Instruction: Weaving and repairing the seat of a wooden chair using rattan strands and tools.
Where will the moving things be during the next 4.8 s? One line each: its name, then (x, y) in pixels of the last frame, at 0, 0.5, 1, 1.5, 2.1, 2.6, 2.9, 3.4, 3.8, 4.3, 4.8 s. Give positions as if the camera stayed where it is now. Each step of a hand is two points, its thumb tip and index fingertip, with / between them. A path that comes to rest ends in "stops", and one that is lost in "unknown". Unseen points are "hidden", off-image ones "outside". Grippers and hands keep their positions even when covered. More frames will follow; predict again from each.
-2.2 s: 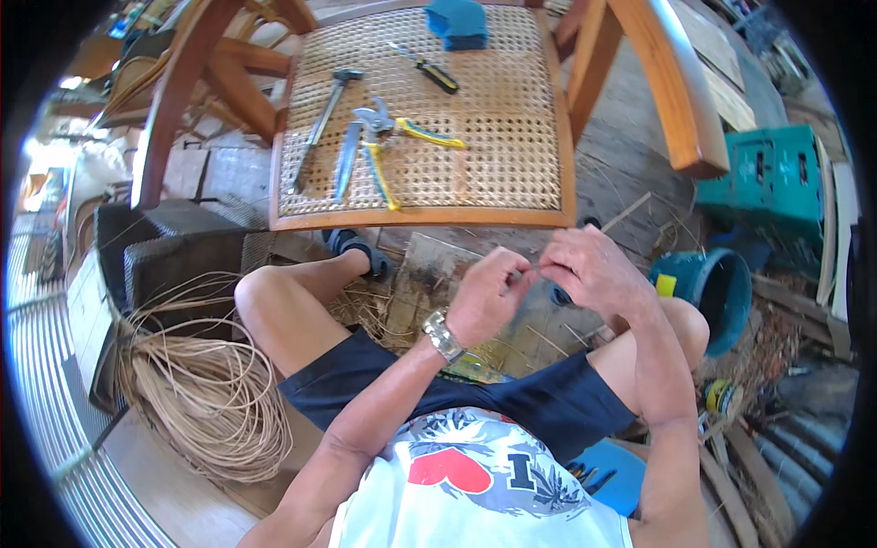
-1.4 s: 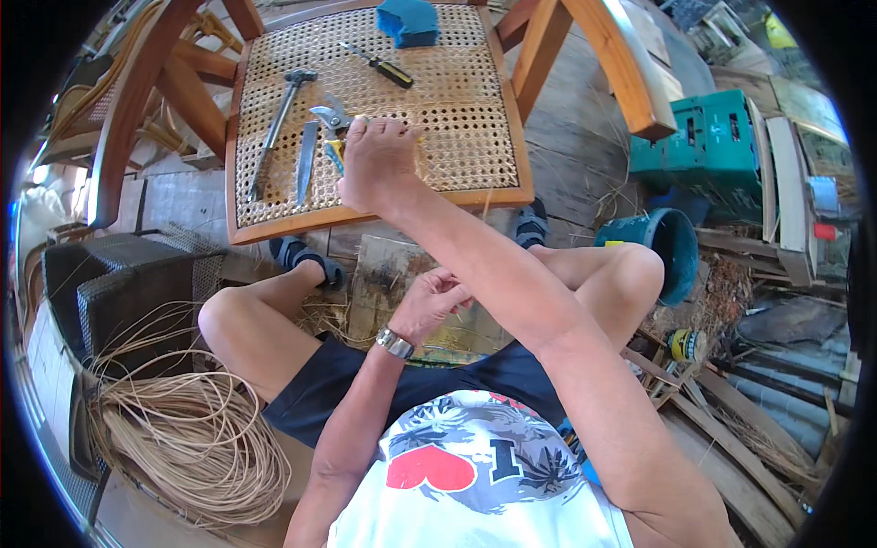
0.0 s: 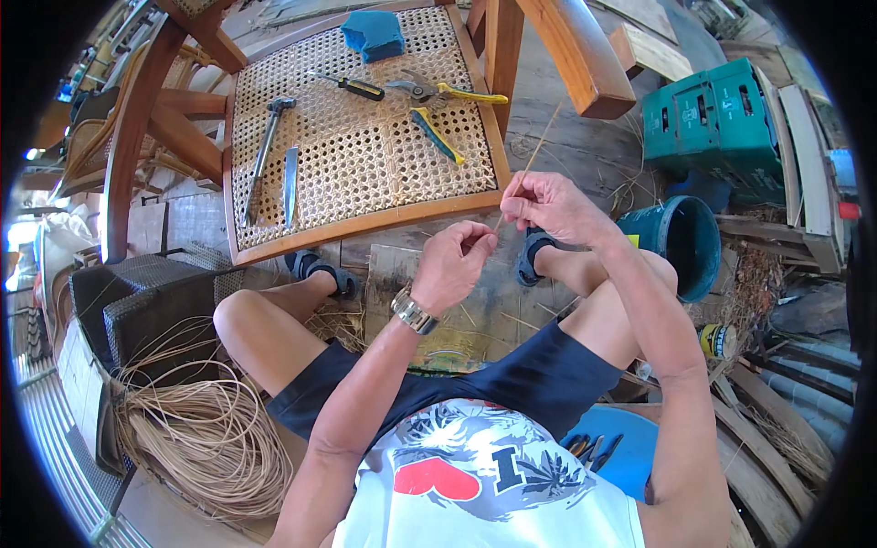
thin rattan strand: (529, 164) (526, 160) (524, 133) (525, 124) (518, 127) (507, 122) (513, 119) (513, 133) (526, 144) (536, 141) (523, 138)
left hand: (494, 237)/(492, 237) (498, 243)/(494, 239) (462, 192)/(455, 190) (465, 200)/(457, 189) (465, 199)/(455, 189) (465, 200)/(457, 190) (467, 200)/(458, 190) (467, 199)/(458, 190) (467, 199)/(458, 191) (468, 198)/(460, 191) (485, 215)/(479, 193)
right hand: (502, 205)/(505, 209) (506, 195)/(508, 203) (501, 167)/(510, 161) (495, 165)/(507, 154) (492, 171)/(504, 164) (491, 170)/(502, 162) (494, 171)/(500, 160) (488, 174)/(500, 174) (489, 180)/(499, 180) (492, 179)/(495, 178) (495, 166)/(500, 170)

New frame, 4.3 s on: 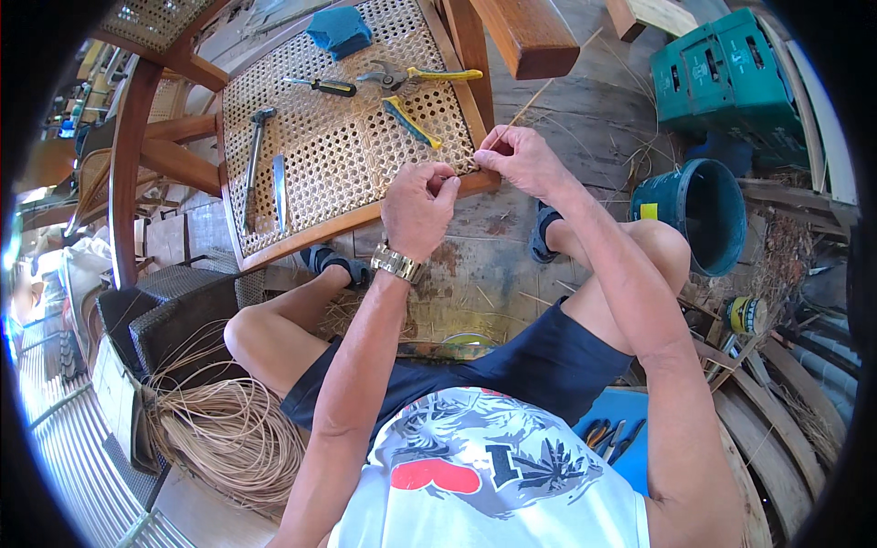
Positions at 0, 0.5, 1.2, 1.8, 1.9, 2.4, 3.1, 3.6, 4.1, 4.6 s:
thin rattan strand: (521, 112) (507, 111) (506, 109) (504, 107) (500, 106) (498, 106) (498, 109) (490, 124) (472, 175) (498, 116)
left hand: (454, 181)/(446, 175) (473, 197)/(464, 175) (476, 190)/(461, 174) (478, 197)/(465, 171) (475, 194)/(460, 171) (481, 196)/(464, 170) (475, 183)/(476, 173) (474, 209)/(458, 195) (462, 191)/(458, 190) (467, 185)/(469, 186)
right hand: (478, 158)/(482, 157) (480, 145)/(488, 148) (475, 147)/(485, 146) (474, 153)/(484, 151) (472, 154)/(479, 149) (481, 151)/(487, 147) (483, 149)/(491, 144) (471, 161)/(493, 157) (477, 165)/(494, 155) (473, 180)/(466, 175)

